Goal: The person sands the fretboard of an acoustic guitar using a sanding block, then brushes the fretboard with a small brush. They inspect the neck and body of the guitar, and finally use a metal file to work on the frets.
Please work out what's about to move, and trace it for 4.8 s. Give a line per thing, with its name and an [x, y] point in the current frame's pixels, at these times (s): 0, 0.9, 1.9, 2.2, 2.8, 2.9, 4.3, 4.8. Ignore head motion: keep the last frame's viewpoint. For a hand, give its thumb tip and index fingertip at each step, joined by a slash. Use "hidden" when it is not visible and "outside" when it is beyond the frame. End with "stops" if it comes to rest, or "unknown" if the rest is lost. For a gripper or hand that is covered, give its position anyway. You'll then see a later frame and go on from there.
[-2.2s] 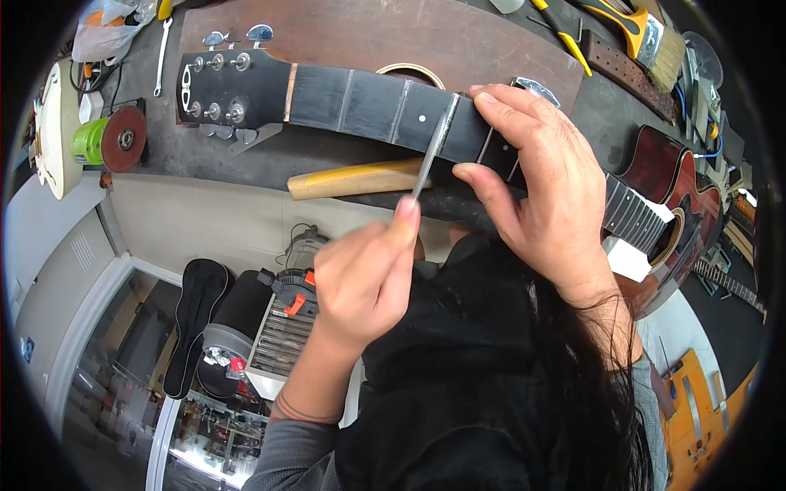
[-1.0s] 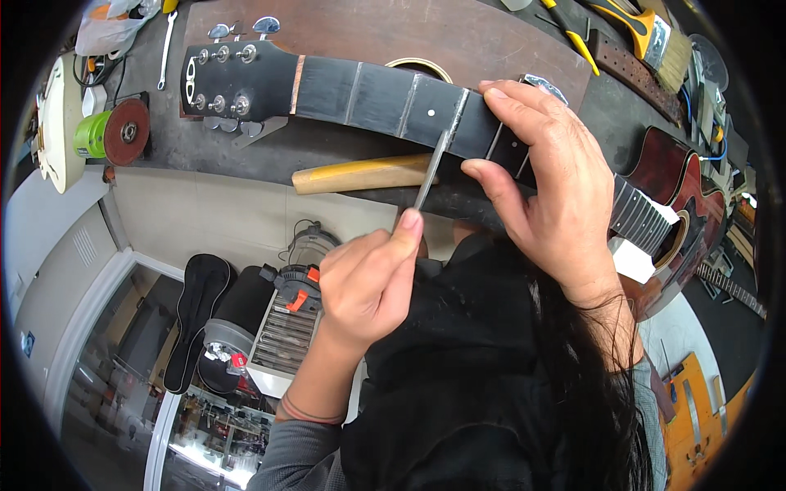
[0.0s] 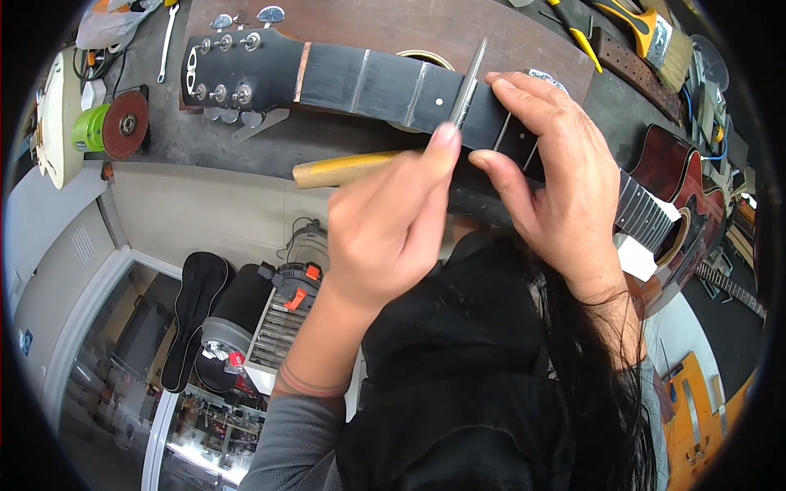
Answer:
thin metal fret file: [468, 86] [431, 179] [470, 80] [388, 111] [471, 116] [472, 113] [470, 117] [467, 127]
left hand: [432, 185]/[445, 147] [400, 235]/[416, 216] [435, 179]/[450, 136] [414, 204]/[358, 117] [441, 202]/[453, 159] [443, 201]/[458, 157] [428, 210]/[452, 164] [426, 214]/[448, 170]
right hand: [485, 155]/[500, 89] [488, 153]/[504, 88] [483, 158]/[499, 89] [490, 160]/[483, 93] [525, 177]/[498, 129] [524, 177]/[492, 127] [529, 169]/[481, 123] unknown

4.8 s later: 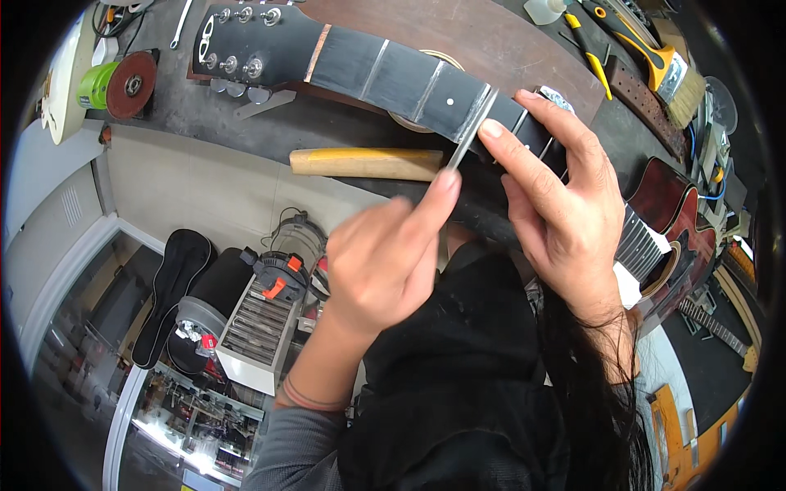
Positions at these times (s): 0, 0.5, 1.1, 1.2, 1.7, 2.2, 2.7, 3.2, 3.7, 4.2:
thin metal fret file: [472, 133] [467, 140] [452, 169] [484, 116] [450, 184] [466, 149] [439, 204] [504, 82] [457, 166] [447, 178]
left hand: [419, 215]/[448, 173] [421, 216]/[450, 173] [417, 224]/[444, 184] [428, 206]/[458, 160] [406, 252]/[432, 218] [415, 222]/[441, 185] [400, 261]/[420, 233] [443, 189]/[478, 137] [412, 236]/[437, 197] [407, 244]/[431, 209]

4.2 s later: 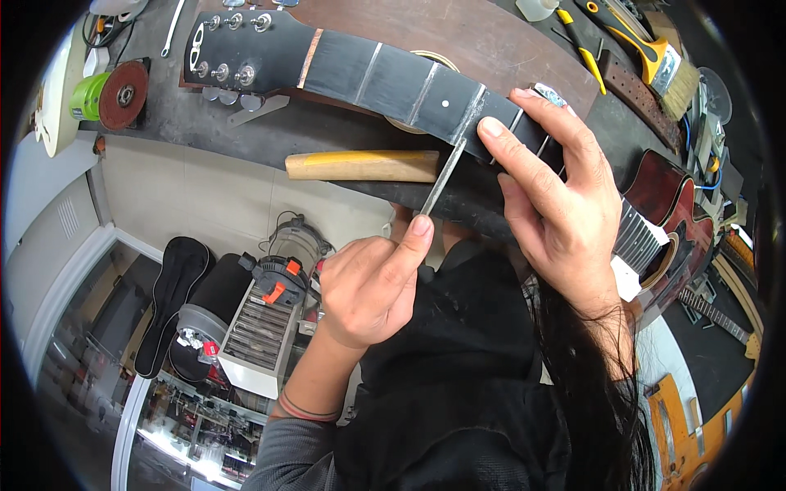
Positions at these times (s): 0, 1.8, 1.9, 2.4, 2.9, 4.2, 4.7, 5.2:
thin metal fret file: [443, 178] [483, 99] [445, 167] [479, 92] [473, 110] [477, 102] [480, 106] [430, 198]
left hand: [406, 246]/[429, 210] [426, 204]/[454, 155] [414, 229]/[439, 186] [430, 194]/[461, 143] [425, 204]/[456, 153] [426, 197]/[456, 148] [429, 202]/[459, 155] [397, 255]/[419, 224]

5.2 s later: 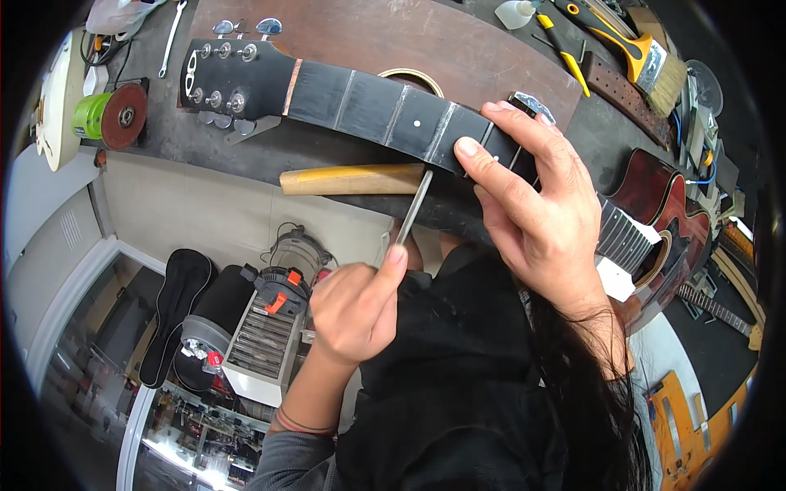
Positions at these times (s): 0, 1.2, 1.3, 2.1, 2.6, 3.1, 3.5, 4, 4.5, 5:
thin metal fret file: [414, 210] [376, 358] [338, 366] [176, 387] [115, 370] [98, 309] [71, 265] [60, 212] [68, 207] [71, 206]
left hand: [386, 264]/[402, 235] [373, 391]/[348, 393] [356, 401]/[330, 395] [212, 413]/[193, 392] [141, 394]/[129, 372] [110, 331]/[109, 313] [76, 285]/[80, 271] [61, 236]/[66, 221] [67, 230]/[74, 217] [70, 228]/[77, 217]
right hand: [500, 190]/[462, 147] [452, 269]/[410, 262] [417, 295]/[395, 287] unknown

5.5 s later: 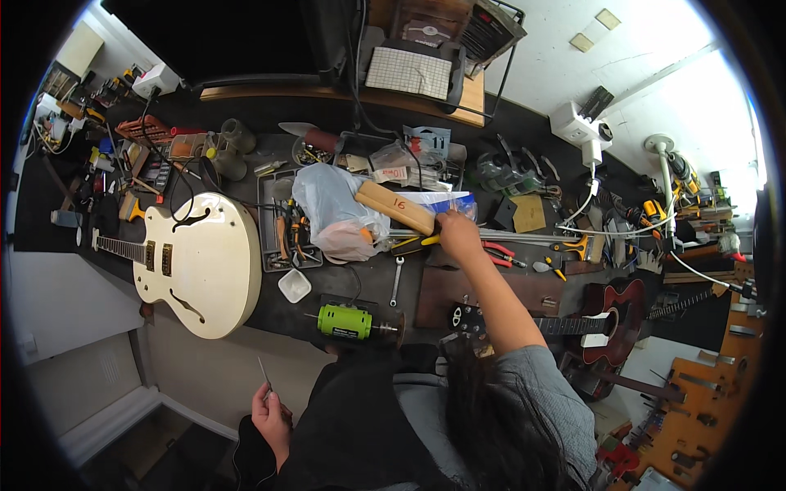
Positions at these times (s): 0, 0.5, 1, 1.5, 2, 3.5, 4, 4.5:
thin metal fret file: [264, 373] [263, 374] [268, 376] [268, 374] [265, 381] [451, 395] [540, 361] [503, 389]
small dark brush: hidden hidden hidden [419, 155] [436, 141] [492, 383] [550, 354] [503, 383]
light blue plastic packet: [427, 144] [425, 143] [392, 177] [395, 180] [395, 180] hidden hidden hidden
left hand: [271, 392]/[268, 383] [269, 392]/[266, 384] [273, 392]/[269, 384] [273, 391]/[270, 383] [273, 398]/[271, 390] [443, 415]/[447, 398] [537, 380]/[538, 367] [492, 412]/[498, 400]
right hand: [445, 229]/[441, 225] [416, 162]/[443, 145] [407, 191]/[405, 179] [429, 167]/[418, 160] [441, 163]/[439, 157] [484, 396]/[476, 393] [552, 363]/[542, 368] [516, 389]/[509, 389]

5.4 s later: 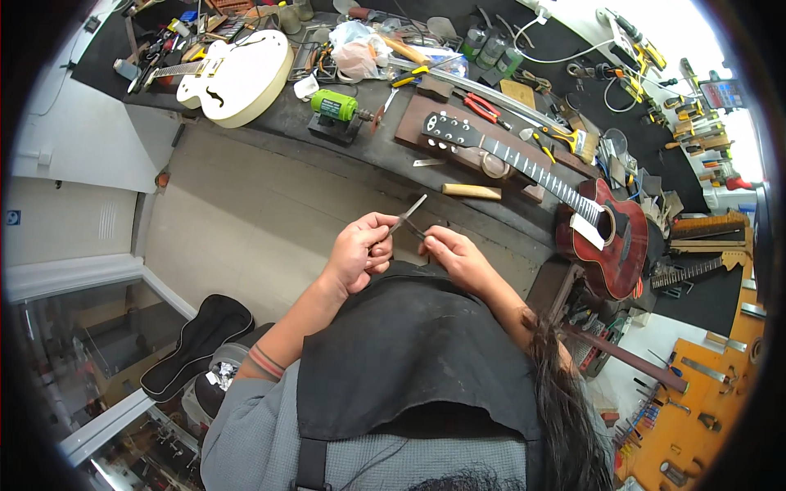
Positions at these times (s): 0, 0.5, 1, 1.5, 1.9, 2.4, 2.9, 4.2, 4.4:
thin metal fret file: [410, 211] [432, 212] [437, 217] [438, 220] [438, 217] [446, 212] [447, 211] [450, 202] [447, 203]
small dark brush: [415, 230] [441, 226] [461, 220] [472, 221] [479, 218] [464, 216] [471, 220] [452, 223] [480, 226]
left hand: [386, 225]/[398, 221] [408, 226]/[419, 222] [415, 228]/[426, 224] [415, 230]/[428, 226] [415, 228]/[428, 224] [421, 223]/[432, 220] [423, 223]/[435, 219] [428, 212]/[440, 201] [425, 217]/[435, 207]
right hand: [427, 243]/[423, 253] [455, 237]/[451, 248] [473, 229]/[468, 245] [486, 225]/[480, 241] [491, 223]/[486, 241] [479, 229]/[478, 241] [484, 233]/[479, 243] [468, 236]/[466, 242] [489, 237]/[484, 246]

